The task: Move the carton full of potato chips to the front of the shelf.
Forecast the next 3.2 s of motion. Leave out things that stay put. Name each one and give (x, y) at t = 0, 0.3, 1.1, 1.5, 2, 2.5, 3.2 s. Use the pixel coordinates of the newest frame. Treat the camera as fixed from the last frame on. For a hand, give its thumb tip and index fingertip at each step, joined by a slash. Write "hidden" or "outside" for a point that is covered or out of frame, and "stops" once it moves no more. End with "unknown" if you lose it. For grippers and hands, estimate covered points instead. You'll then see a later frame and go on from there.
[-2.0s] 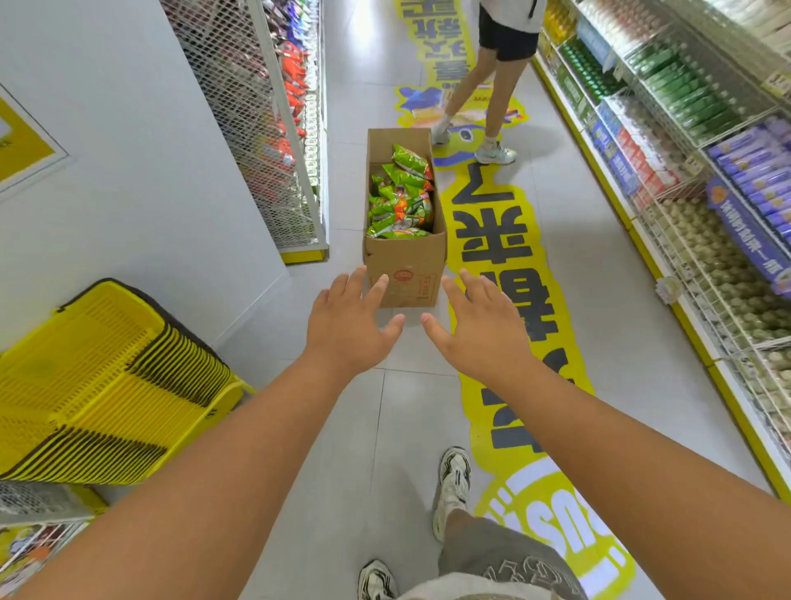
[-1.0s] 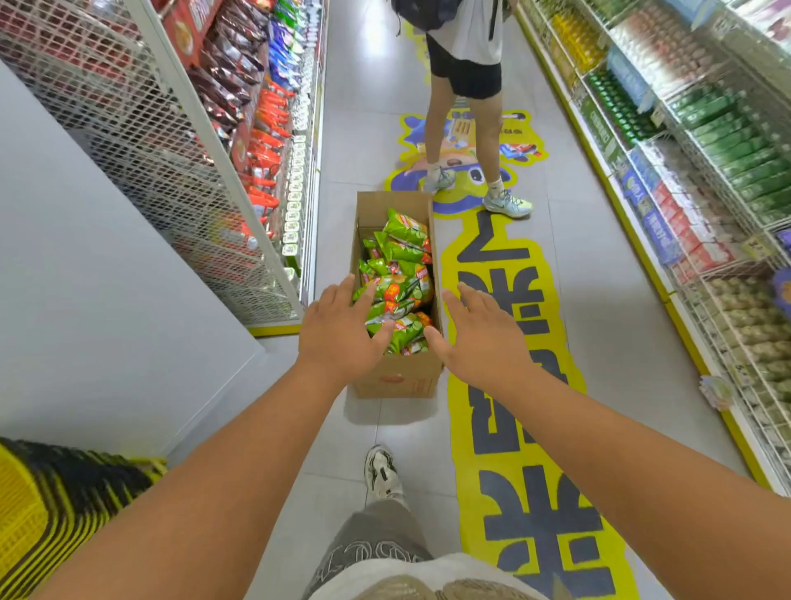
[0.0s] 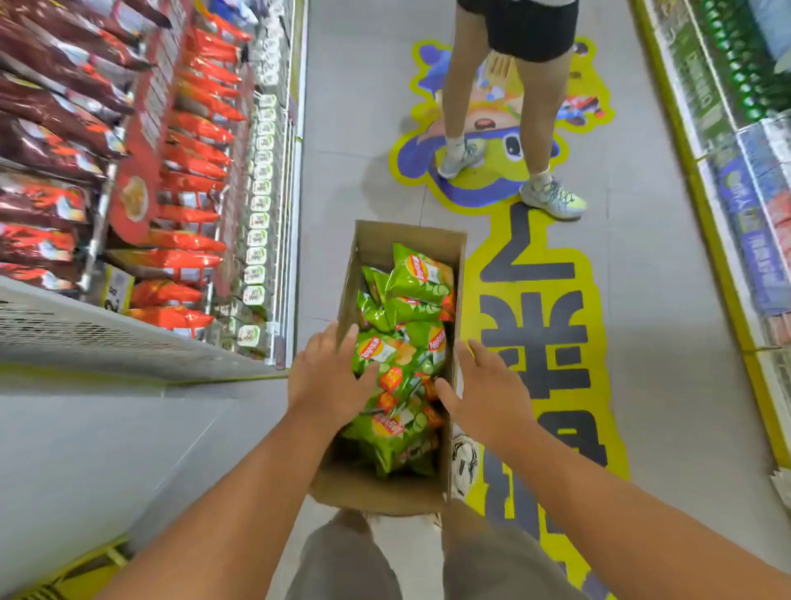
open cardboard carton: (395, 367) (395, 367) (406, 359) (398, 347) (401, 267) (400, 151) outside
left hand: (375, 359)/(351, 322) (355, 342)/(327, 312) (340, 334)/(328, 341) (319, 314)/(306, 327) (302, 211)/(276, 234) (294, 60)/(271, 84) outside
right hand: (437, 376)/(461, 334) (433, 352)/(462, 331) (456, 355)/(460, 365) (463, 324)/(468, 337) (508, 210)/(516, 223) (499, 45)/(509, 62) outside

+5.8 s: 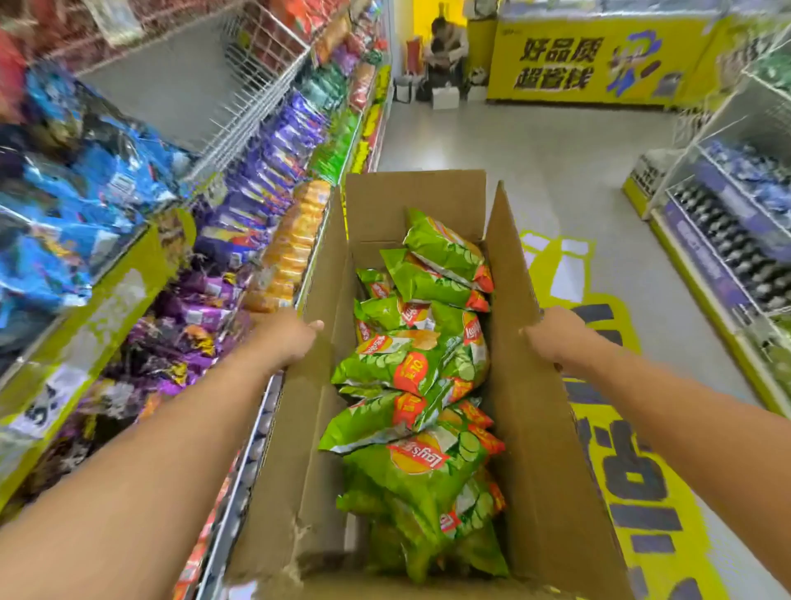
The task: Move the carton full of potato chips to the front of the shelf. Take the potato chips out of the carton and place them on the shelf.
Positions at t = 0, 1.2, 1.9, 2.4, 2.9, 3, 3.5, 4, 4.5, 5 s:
open cardboard carton: (420, 390) (403, 191) (393, 215) (387, 235) (388, 228) stops
green Lay's chip bag: (393, 362) (393, 362) (393, 362) (393, 362) (393, 362) (393, 362) (393, 362) (393, 362) (393, 362) (380, 244)
green Lay's chip bag: (445, 250) (445, 250) (445, 250) (445, 250) (445, 250) (445, 250) (445, 250) (445, 250) (445, 250) (419, 263)
left hand: (319, 320)/(296, 329) (356, 171)/(343, 183) (360, 212)/(353, 224) (358, 240)/(352, 248) (370, 239)/(356, 240) (375, 234)/(359, 235) (390, 181)/(370, 184) (400, 177)/(382, 184) (391, 211)/(376, 219) (380, 240)/(369, 252)
right hand: (527, 336)/(528, 350) (449, 170)/(452, 176) (428, 215)/(430, 221) (424, 246)/(425, 251) (415, 226)/(420, 233) (412, 217)/(414, 221) (401, 167)/(391, 165) (406, 159)/(393, 156) (404, 191)/(395, 189) (406, 219)/(407, 221)

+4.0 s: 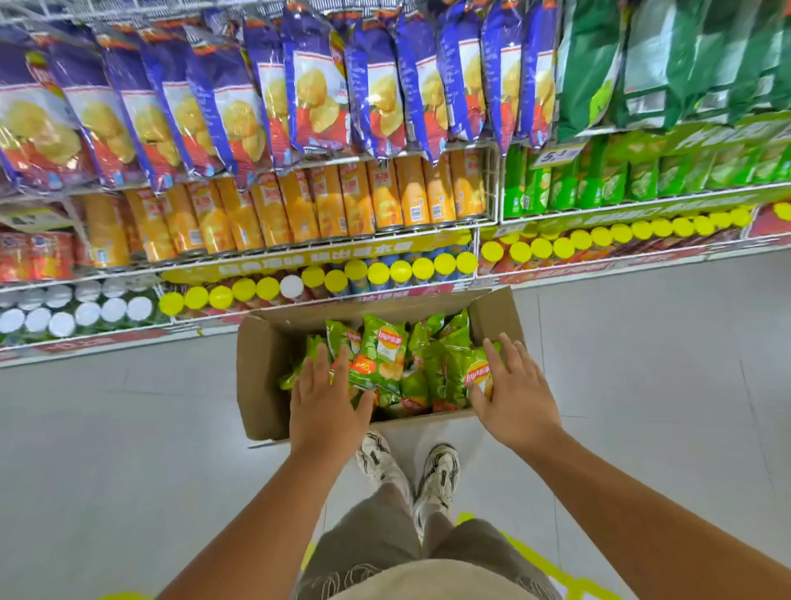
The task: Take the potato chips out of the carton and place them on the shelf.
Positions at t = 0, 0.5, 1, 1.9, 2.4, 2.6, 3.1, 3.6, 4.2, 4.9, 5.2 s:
green Lay's chip bag: (382, 354) (382, 354) (384, 350) (382, 350) (362, 298) (316, 237) (165, 31) outside outside outside outside
green Lay's chip bag: (470, 374) (470, 374) (471, 374) (459, 349) (469, 267) (466, 199) outside outside outside outside outside
left hand: (371, 386)/(341, 345) (380, 364)/(362, 337) (388, 344)/(367, 330) (392, 344)/(377, 338) (368, 294)/(343, 276) (322, 241)/(286, 214) outside outside outside outside outside
right hand: (472, 381)/(489, 339) (466, 375)/(481, 348) (473, 376)/(488, 373) (461, 341)/(469, 341) (474, 244)/(485, 240) (481, 151)/(509, 142) outside outside outside outside outside

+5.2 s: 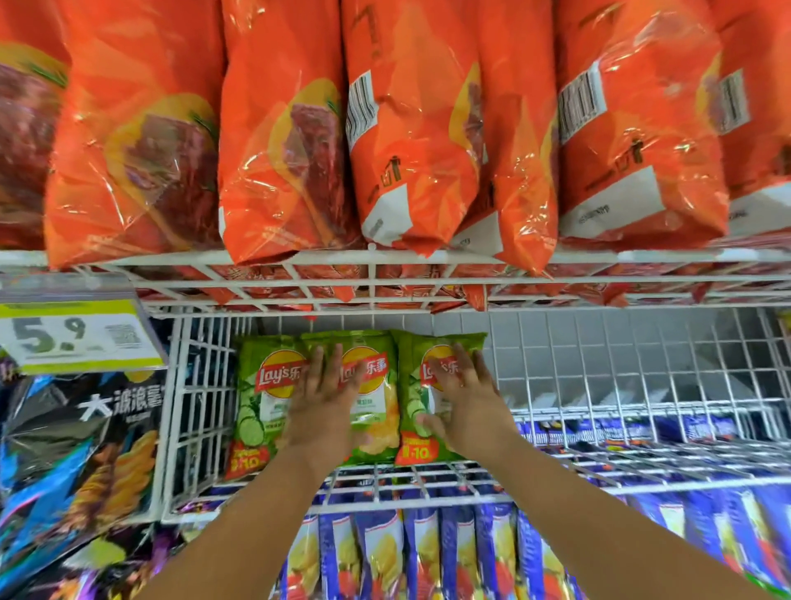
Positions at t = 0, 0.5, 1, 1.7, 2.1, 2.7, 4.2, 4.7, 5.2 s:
green Lay's chip bag: outside outside outside outside outside outside outside outside (670, 593)
left hand: (375, 427)/(364, 354) (415, 425)/(393, 363) outside/(534, 550) outside outside outside outside outside outside/(613, 566)
right hand: (418, 412)/(434, 354) (439, 421)/(455, 363) outside/(647, 530) outside outside outside outside outside outside

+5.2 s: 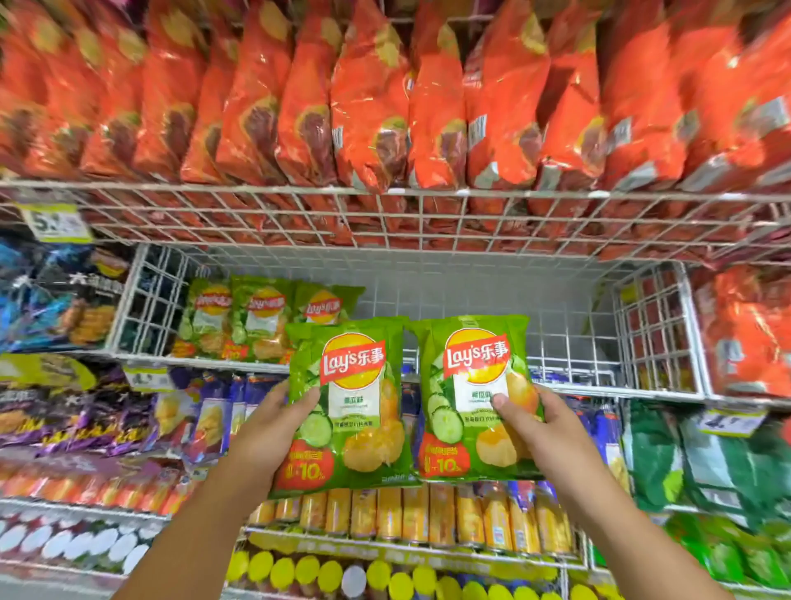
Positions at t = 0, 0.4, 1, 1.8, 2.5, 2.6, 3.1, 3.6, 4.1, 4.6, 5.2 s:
green Lay's chip bag: (349, 403) (365, 332) (371, 330) stops
green Lay's chip bag: (476, 396) (462, 333) (439, 333) (429, 330) stops
left hand: (318, 387)/(314, 381) (347, 310)/(337, 314) (358, 317)/(354, 320) (377, 351)/(374, 295) (381, 353)/(375, 309) (384, 349)/(379, 319) (430, 455)/(412, 419) outside/(410, 595) outside outside outside
right hand: (495, 396)/(500, 388) (479, 328)/(484, 329) (447, 335)/(454, 341) (423, 332)/(467, 303) (403, 348)/(426, 311) (405, 347)/(430, 330) (465, 461)/(470, 432) outside outside outside outside

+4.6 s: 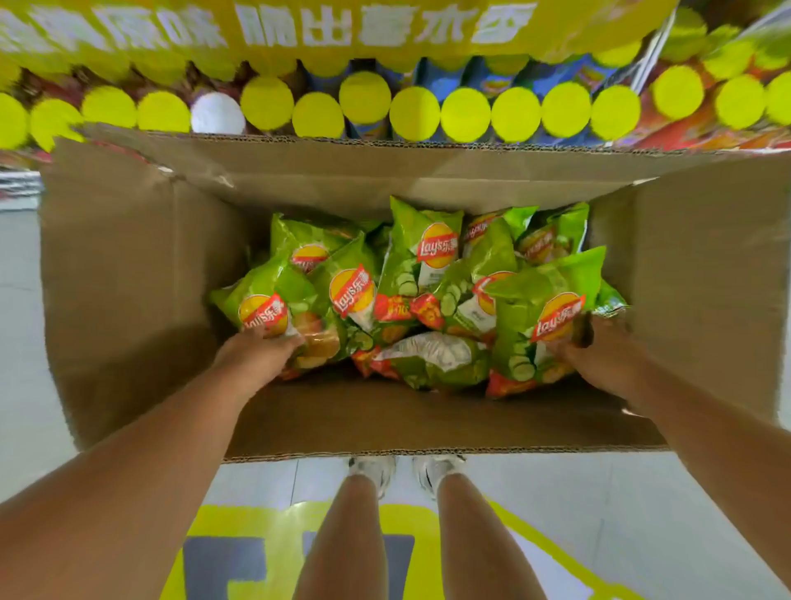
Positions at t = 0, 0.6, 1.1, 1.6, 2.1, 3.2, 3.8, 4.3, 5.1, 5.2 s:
green Lay's chip bag: (274, 315) (291, 312) (310, 291) (283, 266) hidden hidden hidden hidden hidden hidden
green Lay's chip bag: (544, 319) (526, 320) (488, 299) (558, 285) hidden hidden hidden hidden hidden hidden
left hand: (305, 332)/(275, 330) (310, 326)/(283, 327) (323, 306)/(302, 300) (297, 280)/(254, 249) unknown
right hand: (541, 342)/(570, 331) (520, 329)/(537, 319) (491, 293)/(497, 284) (575, 280)/(585, 270) unknown

